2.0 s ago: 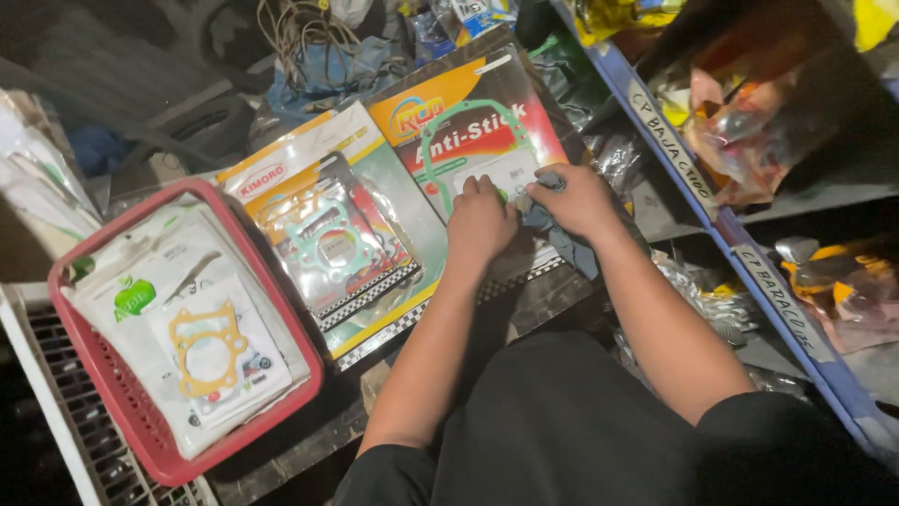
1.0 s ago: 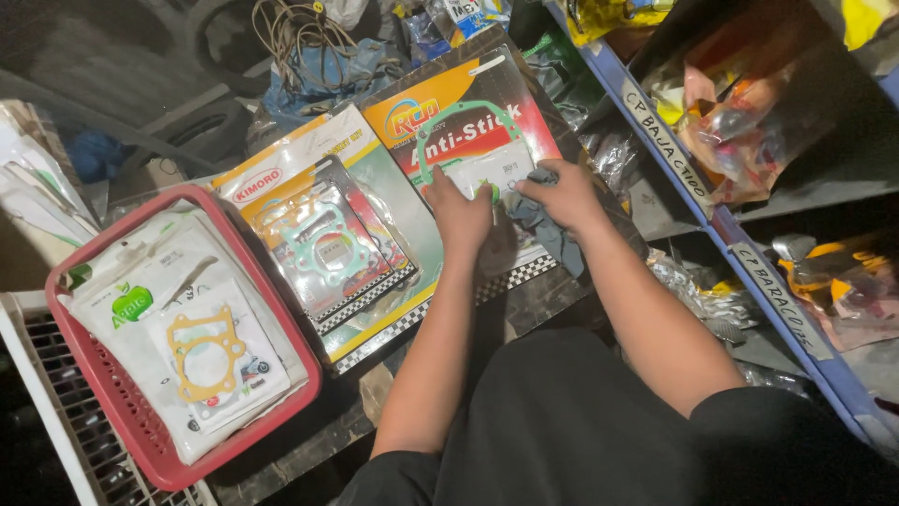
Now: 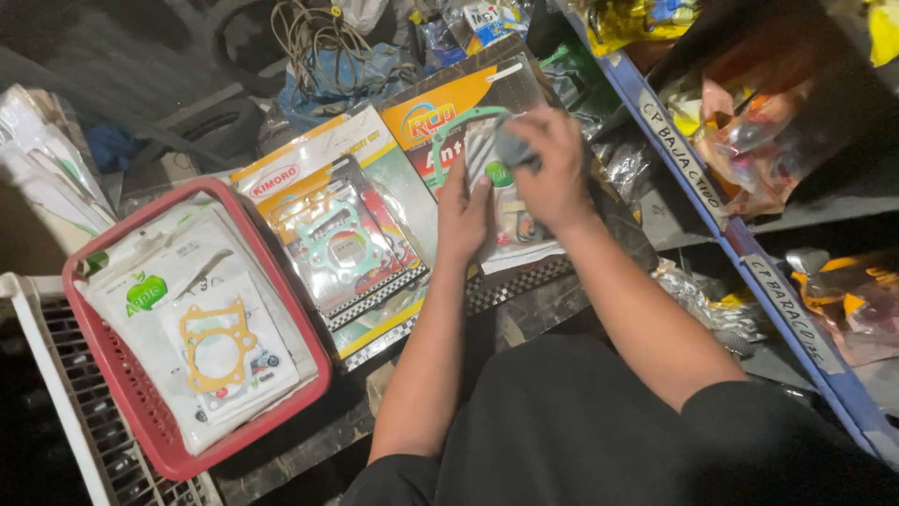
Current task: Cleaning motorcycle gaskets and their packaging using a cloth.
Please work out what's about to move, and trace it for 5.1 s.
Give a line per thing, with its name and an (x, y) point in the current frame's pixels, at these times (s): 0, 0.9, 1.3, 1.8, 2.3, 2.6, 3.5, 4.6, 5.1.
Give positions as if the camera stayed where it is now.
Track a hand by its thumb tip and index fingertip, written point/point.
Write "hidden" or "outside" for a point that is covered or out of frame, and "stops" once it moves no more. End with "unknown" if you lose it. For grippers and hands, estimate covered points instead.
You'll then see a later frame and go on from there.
blue-grey cloth: (514, 148) (485, 208) (491, 227) (521, 212) (566, 153) (568, 150) (500, 201) (522, 154) (491, 226)
small white gasket packet with green apple logo: (511, 197) (490, 171) (492, 173) (494, 184) (489, 167) (500, 160) (487, 191) (483, 186) (480, 186)
left hand: (480, 181)/(473, 144) (458, 170)/(442, 134) (448, 162)/(443, 137) (452, 165)/(447, 141) (438, 160)/(425, 134) (482, 153)/(418, 133) (433, 174)/(473, 153) (441, 173)/(466, 141) (424, 173)/(453, 144)
right hand: (515, 158)/(502, 129) (493, 216)/(463, 194) (479, 234)/(469, 220) (516, 211)/(512, 210) (546, 164)/(546, 151) (536, 175)/(547, 150) (506, 200)/(480, 187) (537, 172)/(524, 125) (509, 229)/(474, 213)

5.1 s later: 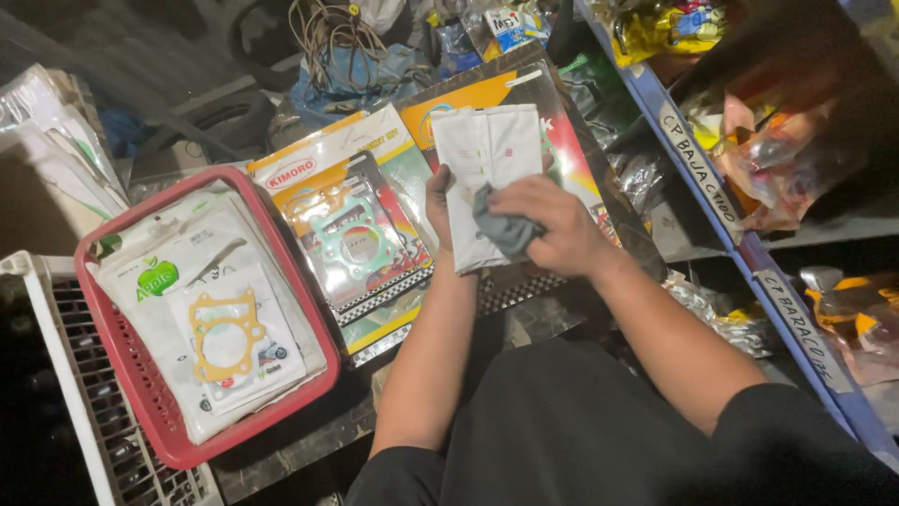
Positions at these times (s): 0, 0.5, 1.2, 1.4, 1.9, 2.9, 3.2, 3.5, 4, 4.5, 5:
blue-grey cloth: (506, 225) (516, 214) (510, 216) (500, 207) (570, 170) (520, 149) (506, 184) (520, 181) (586, 167) (557, 167) (443, 185)
small white gasket packet with green apple logo: (493, 186) (492, 185) (511, 195) (506, 187) (522, 179) (537, 183) (545, 186) (536, 179) (523, 173) (498, 172) (395, 205)
left hand: (437, 170)/(469, 143) (440, 165)/(482, 140) (459, 177)/(496, 162) (463, 155)/(477, 170) (519, 152)/(484, 118) (507, 188)/(502, 141) (518, 191)/(518, 158) (508, 181)/(503, 145) (499, 175)/(470, 135) (518, 198)/(508, 161) (441, 234)/(411, 198)
right hand: (523, 229)/(490, 212) (532, 232)/(507, 208) (518, 219)/(497, 210) (502, 216)/(484, 209) (542, 190)/(548, 167) (543, 182)/(522, 132) (533, 203)/(492, 163) (515, 187)/(512, 169) (570, 179)/(571, 167) (539, 181)/(542, 171) (434, 198)/(438, 192)

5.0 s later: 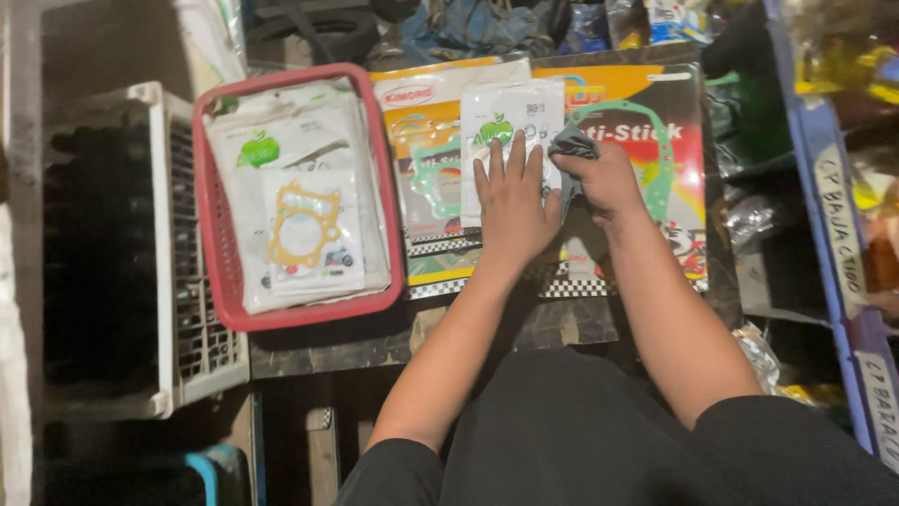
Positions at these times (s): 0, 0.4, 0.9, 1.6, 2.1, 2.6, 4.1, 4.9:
blue-grey cloth: (570, 148) (496, 157) (496, 162) (639, 169) (674, 179) (698, 181) (619, 198) (604, 177)
small white gasket packet with green apple logo: (511, 153) (451, 168) (440, 175) stops
left hand: (555, 195)/(538, 149) (485, 207)/(468, 162) (483, 207)/(468, 165) (613, 202)/(611, 159) (648, 223)/(645, 175) (665, 230)/(656, 183) (586, 151)/(585, 138) (575, 183)/(565, 132)
right hand: (556, 158)/(562, 153) (485, 175)/(493, 171) (486, 177)/(496, 167) (623, 178)/(660, 153) (656, 187)/(708, 158) (681, 187)/(722, 162) (637, 175)/(640, 150) (601, 195)/(605, 158)

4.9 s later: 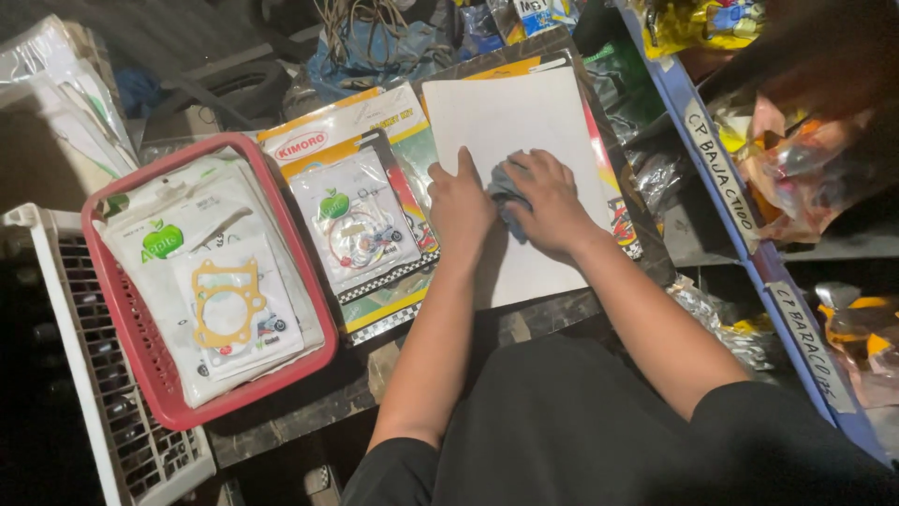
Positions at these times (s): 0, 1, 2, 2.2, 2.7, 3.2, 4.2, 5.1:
blue-grey cloth: (507, 186) (452, 130) (460, 106) (444, 145) (520, 160) (511, 142) (513, 104) (518, 100)
left hand: (484, 197)/(460, 153) (505, 211)/(476, 174) (504, 215)/(475, 171) (499, 207)/(480, 183) (495, 216)/(474, 165) (501, 219)/(470, 168) stops
right hand: (509, 202)/(503, 167) (464, 142)/(444, 125) (478, 120)/(461, 97) (461, 145)/(436, 136) (531, 168)/(513, 153) (510, 143)/(509, 124) (518, 112)/(513, 93) (527, 102)/(520, 88)

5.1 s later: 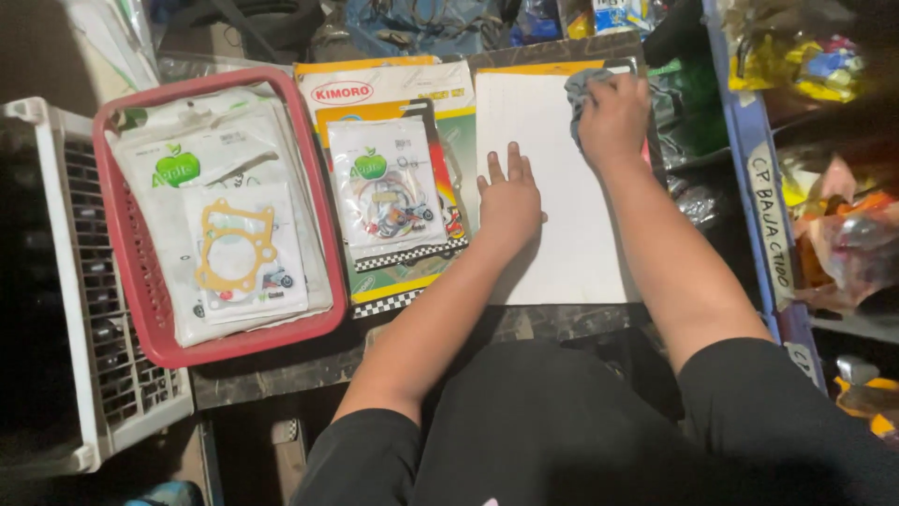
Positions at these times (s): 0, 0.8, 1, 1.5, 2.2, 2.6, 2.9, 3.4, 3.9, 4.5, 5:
blue-grey cloth: (582, 97) (569, 133) (548, 198) (550, 136) (535, 102) (527, 127) (511, 136) (555, 128) (545, 167) (590, 170) (571, 145)
left hand: (540, 213)/(519, 158) (539, 212)/(514, 157) (534, 209)/(514, 157) (540, 220)/(513, 163) (540, 209)/(516, 158) (543, 215)/(516, 161) (548, 217)/(522, 183) (549, 216)/(523, 161) (521, 206)/(520, 157) (515, 181)/(522, 167) (518, 192)/(525, 175)
right hand: (590, 100)/(587, 85) (566, 139)/(572, 130) (549, 208)/(547, 193) (548, 139)/(550, 127) (538, 115)/(534, 98) (530, 131)/(529, 119) (516, 136)/(513, 129) (558, 128)/(565, 118) (541, 199)/(548, 162) (593, 183)/(595, 175) (571, 161)/(579, 143)

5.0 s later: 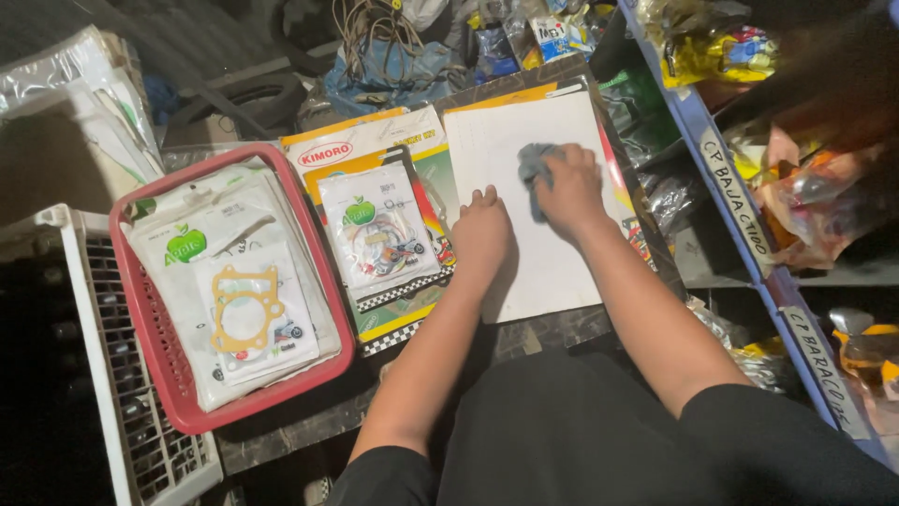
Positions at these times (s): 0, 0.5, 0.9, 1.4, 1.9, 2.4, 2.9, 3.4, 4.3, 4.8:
blue-grey cloth: (535, 169) (467, 156) (490, 176) (542, 192) (560, 174) (662, 145) (646, 134) (534, 184) (510, 133) (532, 121)
Anti-Stick green gasket package with white back: (534, 207) (534, 207) (534, 207) (534, 207) (551, 207) (620, 214) (557, 210) (506, 239) (514, 215) (514, 215)
left hand: (492, 218)/(496, 202) (514, 232)/(503, 207) (518, 238)/(503, 215) (522, 213)/(505, 189) (512, 186)/(492, 152) (617, 214)/(635, 162) (594, 203)/(601, 162) (535, 227)/(521, 198) (544, 245)/(522, 196) (551, 249)/(519, 198)
right hand: (538, 183)/(542, 166) (478, 171)/(467, 164) (508, 187)/(495, 181) (547, 202)/(543, 191) (561, 181)/(560, 171) (654, 175)/(648, 162) (635, 159)/(627, 149) (525, 203)/(538, 188) (515, 154)/(516, 128) (536, 143)/(541, 126)

